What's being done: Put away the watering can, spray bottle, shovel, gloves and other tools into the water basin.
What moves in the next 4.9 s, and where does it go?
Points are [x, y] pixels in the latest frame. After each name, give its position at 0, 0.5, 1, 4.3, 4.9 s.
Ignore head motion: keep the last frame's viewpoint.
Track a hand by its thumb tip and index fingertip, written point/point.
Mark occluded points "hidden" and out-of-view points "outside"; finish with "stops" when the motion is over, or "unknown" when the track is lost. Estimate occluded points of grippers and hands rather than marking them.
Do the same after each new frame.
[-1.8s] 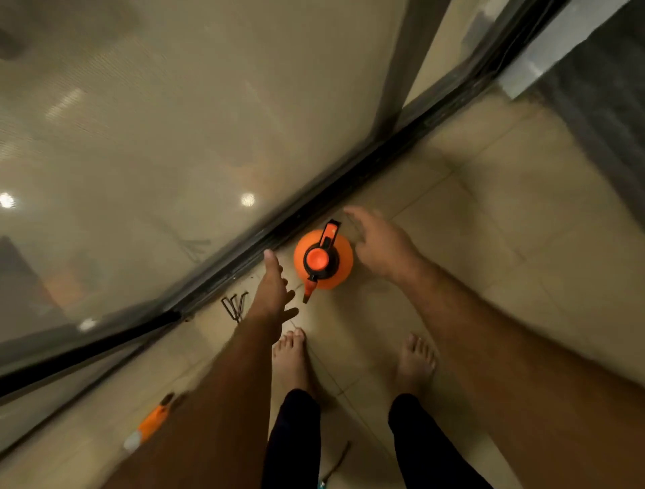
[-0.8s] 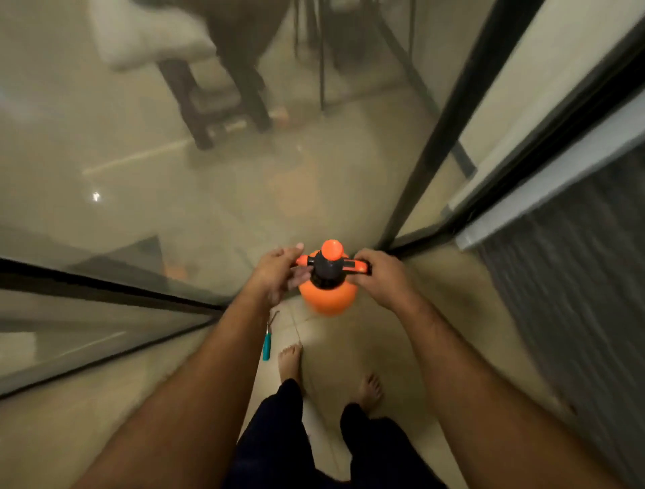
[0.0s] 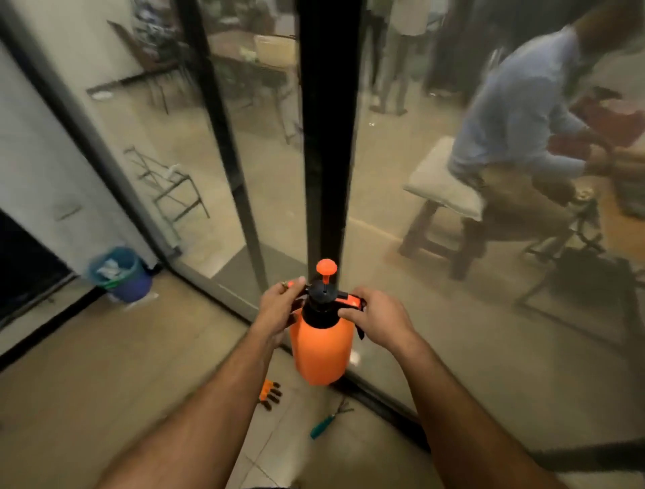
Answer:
orange pump spray bottle: [322, 338] [199, 322] [70, 404] outside outside
left hand: [302, 279]/[305, 287] [141, 288]/[146, 291] outside outside unknown
right hand: [338, 310]/[348, 308] [201, 290]/[206, 278] [37, 369]/[47, 352] unknown

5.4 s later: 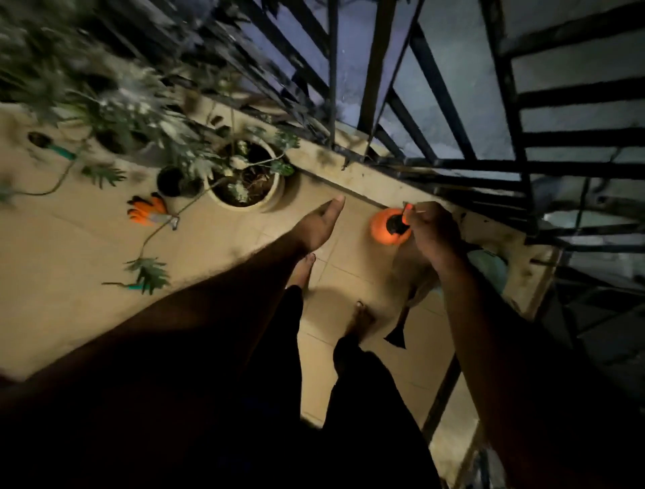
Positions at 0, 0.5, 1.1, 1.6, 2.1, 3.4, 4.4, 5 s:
teal-handled weeder: [129, 286] [129, 286] [129, 286] [129, 286] [129, 286] [134, 284] [42, 220] [29, 253]
teal-handled trowel: [52, 147] [52, 147] [52, 147] [52, 147] [52, 147] [52, 147] [41, 146] [9, 221]
left hand: [345, 195]/[338, 202] [129, 314]/[152, 286] outside outside outside [106, 287]/[110, 295] [21, 219]/[27, 219] [2, 255]/[17, 249]
right hand: [405, 213]/[412, 214] [259, 262]/[272, 239] outside outside outside [70, 272]/[71, 271] [33, 165]/[40, 155] [12, 231]/[16, 228]

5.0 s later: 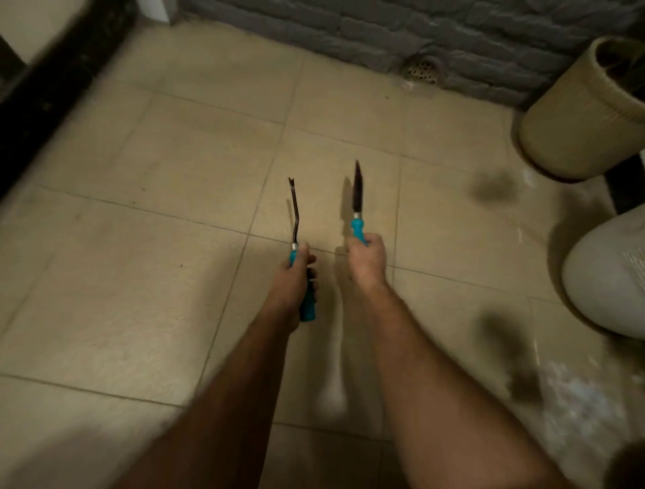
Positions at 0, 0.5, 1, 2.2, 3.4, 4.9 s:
teal-handled weeder: [295, 250] [110, 263] outside hidden hidden hidden
teal-handled trowel: [358, 216] [134, 238] outside hidden hidden hidden
left hand: [302, 244]/[317, 260] [54, 267]/[152, 267] outside unknown
right hand: [349, 235]/[354, 238] [110, 279]/[129, 275] outside unknown

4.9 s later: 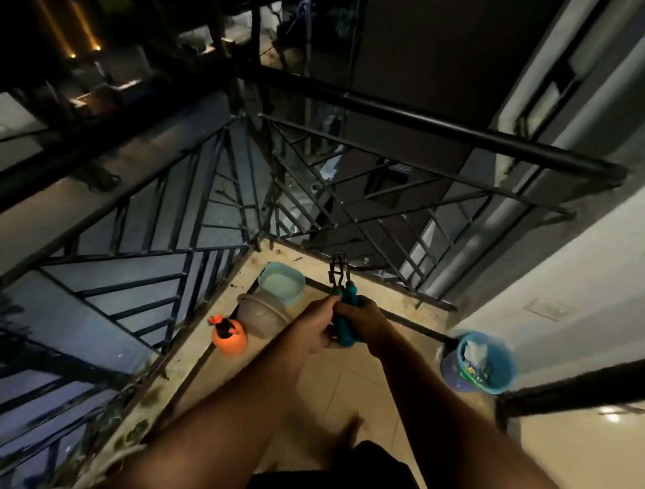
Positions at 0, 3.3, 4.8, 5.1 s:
teal-handled weeder: [342, 292] [284, 258] hidden hidden
teal-handled trowel: [351, 288] [285, 254] hidden hidden
teal-handled hand rake: [336, 290] [283, 259] hidden hidden
left hand: [341, 296]/[347, 305] [288, 260]/[284, 267] outside outside
right hand: [331, 306]/[336, 303] [290, 257]/[289, 258] [372, 485]/outside outside

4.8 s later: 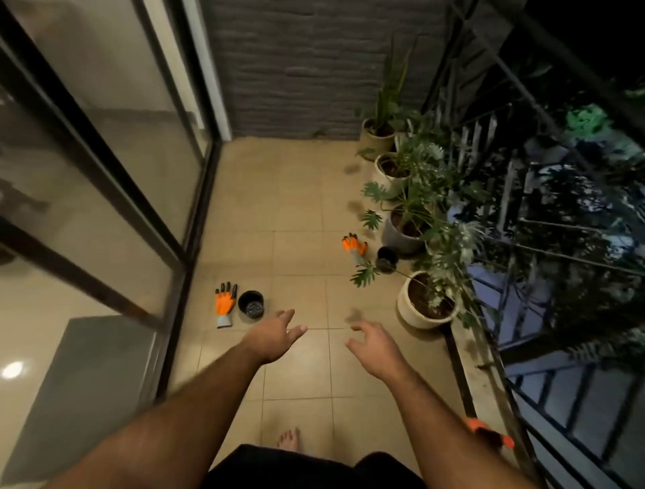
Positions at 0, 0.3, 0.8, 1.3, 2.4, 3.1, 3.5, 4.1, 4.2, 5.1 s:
orange and black gardening glove: [225, 303] [225, 303] [225, 303] [225, 303] [249, 256] [324, 236] [332, 237] [323, 247] [320, 239] [406, 36]
orange and black gardening glove: [354, 247] [354, 247] [354, 247] [354, 247] [354, 247] [354, 247] [354, 247] [345, 259] [341, 251] [419, 52]
left hand: [305, 325]/[291, 308] [272, 294]/[257, 289] [210, 239]/[201, 243] [202, 256]/[197, 261] [249, 253]/[247, 252] [328, 231]/[324, 233] [338, 231]/[332, 234] [328, 242]/[322, 243] [325, 234]/[319, 236] [428, 27]/[415, 42]
right hand: [348, 340]/[352, 329] [313, 297]/[316, 289] [245, 245]/[248, 244] [220, 258]/[223, 259] [256, 256]/[257, 254] [346, 239]/[344, 236] [351, 243]/[353, 242] [343, 251]/[344, 251] [340, 240]/[339, 240] [413, 40]/[411, 37]

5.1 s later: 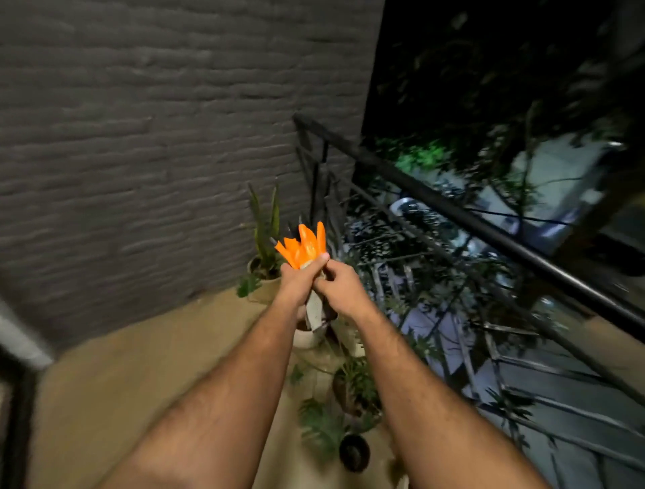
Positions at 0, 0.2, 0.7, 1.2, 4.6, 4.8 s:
orange and black gardening glove: [294, 260] [344, 238] [610, 373] outside outside outside
orange and black gardening glove: [313, 257] [363, 255] [623, 419] outside outside outside
left hand: [328, 257]/[310, 263] [367, 241]/[360, 244] outside/[636, 411] outside outside outside
right hand: [315, 283]/[310, 277] [366, 267]/[369, 263] [639, 419]/[629, 431] outside outside outside

